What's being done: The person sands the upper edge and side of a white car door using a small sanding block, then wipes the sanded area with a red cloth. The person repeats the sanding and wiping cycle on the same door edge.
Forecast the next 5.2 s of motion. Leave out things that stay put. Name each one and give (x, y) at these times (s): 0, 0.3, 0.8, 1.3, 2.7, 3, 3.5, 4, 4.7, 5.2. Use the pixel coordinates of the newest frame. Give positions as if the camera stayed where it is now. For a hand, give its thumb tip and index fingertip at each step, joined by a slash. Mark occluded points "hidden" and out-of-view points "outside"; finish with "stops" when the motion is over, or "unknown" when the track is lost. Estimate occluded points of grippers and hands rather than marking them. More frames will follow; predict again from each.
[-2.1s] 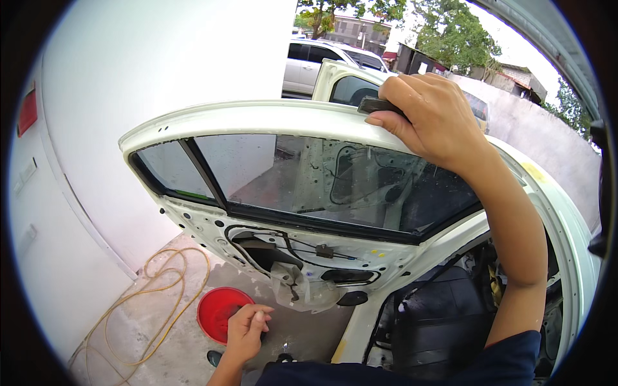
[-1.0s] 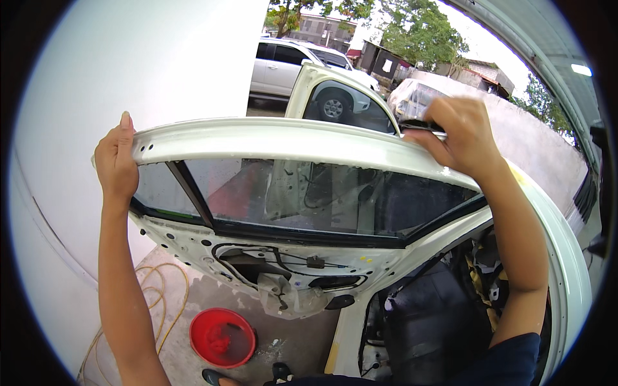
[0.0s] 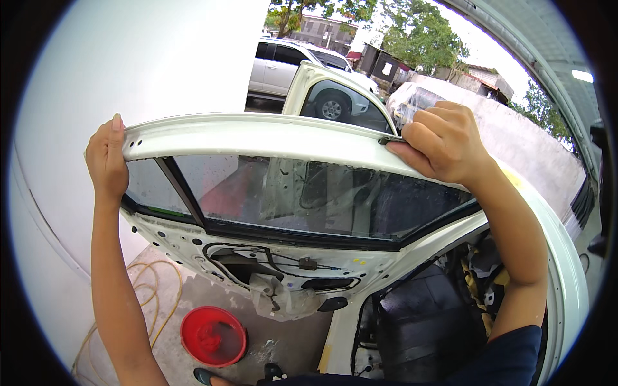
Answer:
small dark sanding block: (392, 141) (403, 141) (353, 128) (364, 128) (226, 119) (224, 118) (221, 116) (218, 114) hidden hidden
left hand: (115, 117)/(114, 144) (117, 119)/(115, 146) (114, 121)/(116, 147) (118, 118)/(117, 145) (124, 116)/(122, 150) (122, 114)/(126, 147) (123, 112)/(130, 144) stops
right hand: (394, 150)/(414, 141) (397, 149)/(425, 142) (372, 140)/(392, 138) (379, 140)/(395, 134) (260, 127)/(285, 122) (251, 128)/(271, 120) (213, 126)/(232, 119) (222, 123)/(238, 116) (191, 124)/(202, 116) (234, 124)/(252, 117)

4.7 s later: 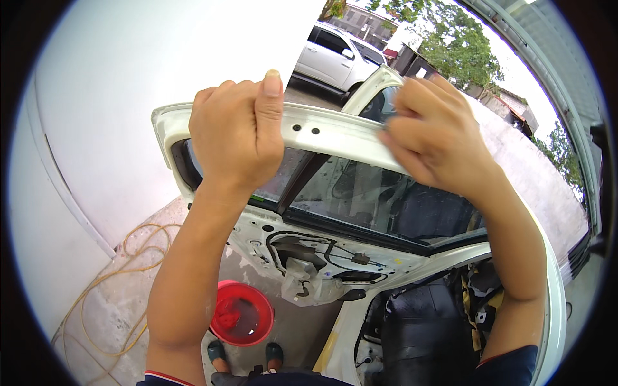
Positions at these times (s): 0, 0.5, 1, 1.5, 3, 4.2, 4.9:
small dark sanding block: hidden hidden (505, 196) hidden (502, 199) (352, 119) (295, 105)
left hand: (277, 76)/(263, 118) (271, 74)/(256, 120) (237, 68)/(234, 102) (174, 74)/(175, 63) (202, 78)/(204, 107) (166, 93)/(176, 123) (173, 96)/(179, 126)
right hand: (378, 134)/(403, 135) (404, 144)/(428, 148) (498, 197)/(513, 206) (477, 178)/(491, 181) (498, 201)/(508, 202) (350, 131)/(377, 123) (295, 117)/(317, 108)

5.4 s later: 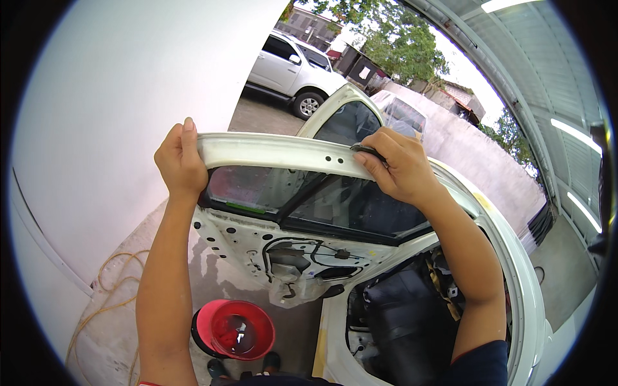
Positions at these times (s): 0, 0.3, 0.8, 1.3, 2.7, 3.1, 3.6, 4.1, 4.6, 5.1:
small dark sanding block: (367, 151) (358, 146) (376, 148) (346, 147) (369, 154) (355, 149) (341, 148) (345, 147) (348, 146) (352, 146)
right hand: (357, 159)/(365, 150) (359, 155)/(367, 150) (370, 151)/(369, 142) (350, 153)/(361, 152) (365, 156)/(369, 151) (360, 158)/(362, 149) (346, 153)/(355, 151) (355, 154)/(364, 153) stops

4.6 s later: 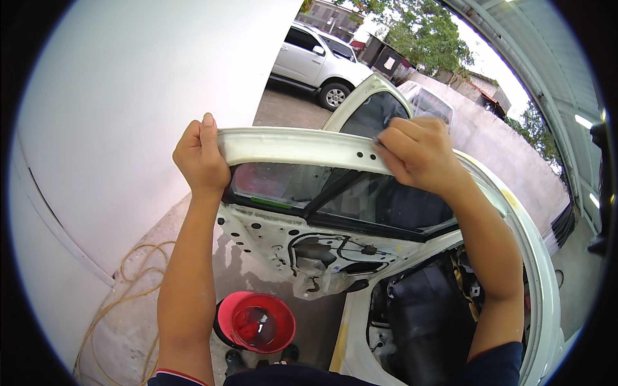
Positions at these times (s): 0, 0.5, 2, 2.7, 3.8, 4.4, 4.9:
small dark sanding block: (379, 141) (382, 141) hidden (214, 134) hidden hidden (338, 182)
left hand: (205, 114)/(206, 150) (207, 114)/(208, 149) (185, 125)/(219, 142) (182, 129)/(220, 138) (178, 136)/(202, 118) (183, 134)/(199, 118) (165, 184)/(165, 164)
right hand: (384, 151)/(392, 148) (382, 150)/(393, 149) (248, 132)/(254, 124) (235, 138)/(236, 128) (232, 141)/(234, 130) (228, 137)/(232, 135) (329, 199)/(337, 190)

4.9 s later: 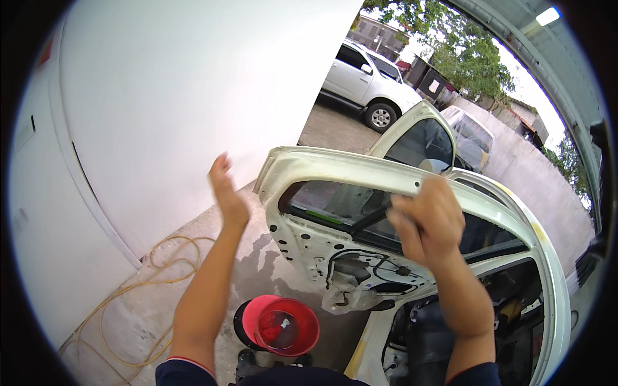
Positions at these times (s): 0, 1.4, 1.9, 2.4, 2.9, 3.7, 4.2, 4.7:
small dark sanding block: (394, 205) (325, 372) (316, 362) (317, 361) (324, 363) (315, 361) (328, 356) (451, 199)
left hand: (224, 184)/(224, 166) (168, 371)/(169, 370) (200, 338)/(193, 332) unknown
right hand: (384, 218)/(393, 211) (329, 369)/(331, 372) (324, 357)/(326, 361) (323, 355)/(325, 359) (328, 360)/(330, 363) (318, 358)/(323, 359) (328, 349)/(332, 347) (446, 205)/(451, 194)

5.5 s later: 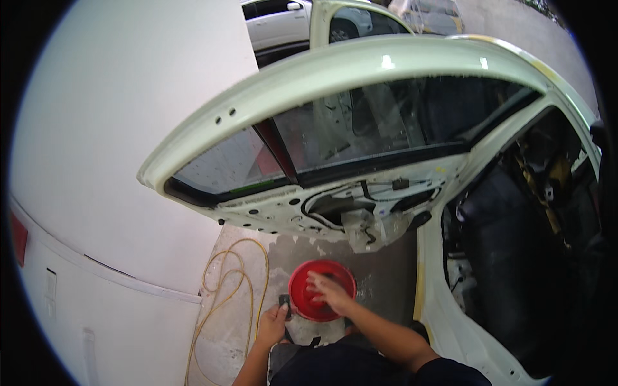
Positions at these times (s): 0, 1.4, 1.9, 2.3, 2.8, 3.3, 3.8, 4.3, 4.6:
small dark sanding block: (284, 307) hidden (258, 295) hidden hidden hidden (232, 326) (180, 215) hidden
red cloth: (314, 296) (304, 275) (201, 206) (189, 167) (518, 83) (528, 115) (469, 39) (181, 164) (201, 248)
left hand: (281, 305)/(288, 309) (292, 272)/(297, 275) (257, 282)/(261, 288) (248, 280)/(251, 285) (273, 278)/(273, 281) (234, 324)/(234, 324) (232, 320)/(235, 321) (162, 200)/(173, 190) (197, 240)/(209, 232)
right hand: (317, 280)/(310, 277) (294, 277)/(301, 270) (172, 217)/(144, 188) (184, 158)/(188, 152) (532, 88)/(530, 80) (549, 108)/(552, 106) (472, 27)/(461, 5) (133, 196)/(123, 178) (192, 266)/(190, 243)

